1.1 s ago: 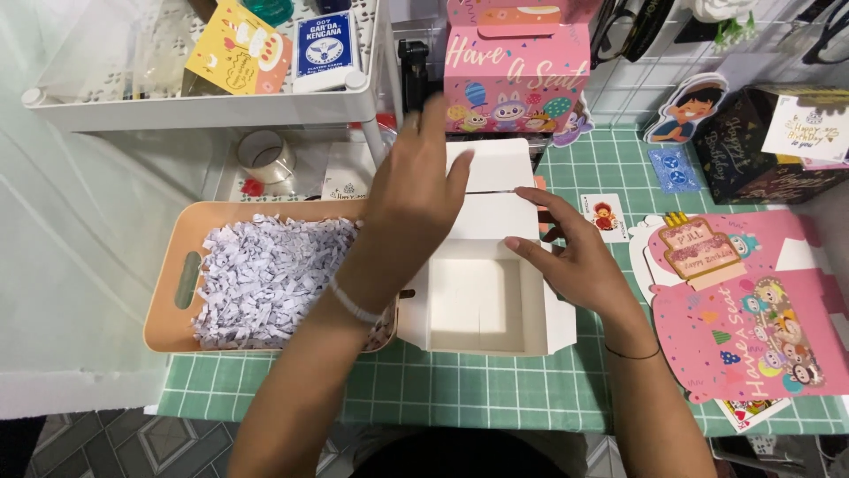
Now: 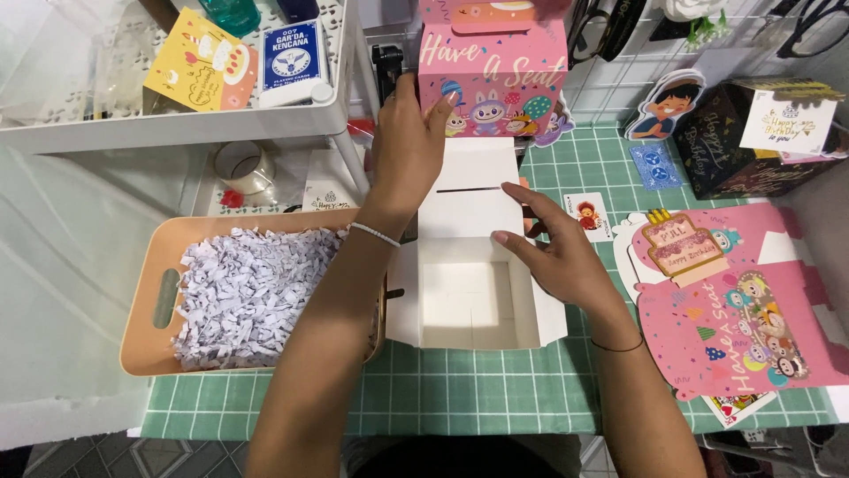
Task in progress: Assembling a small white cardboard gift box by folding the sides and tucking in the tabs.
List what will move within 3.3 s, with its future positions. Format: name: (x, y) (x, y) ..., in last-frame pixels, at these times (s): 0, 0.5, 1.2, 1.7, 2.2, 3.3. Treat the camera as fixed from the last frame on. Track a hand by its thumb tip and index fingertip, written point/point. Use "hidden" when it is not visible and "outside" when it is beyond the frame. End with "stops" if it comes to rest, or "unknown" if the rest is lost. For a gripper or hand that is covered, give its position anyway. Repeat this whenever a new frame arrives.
small white cardboard gift box: (471, 266) (472, 264) (468, 264) (463, 260) (459, 256) (455, 253)
left hand: (448, 94)/(429, 92) (437, 141)/(399, 107) (389, 292)/(381, 268) (416, 293)/(373, 257) (409, 282)/(390, 261) (404, 288)/(400, 251)
right hand: (499, 237)/(501, 187) (495, 234)/(506, 181) (524, 276)/(528, 253) (524, 271)/(521, 249) (516, 262)/(516, 246) (510, 260)/(511, 241)

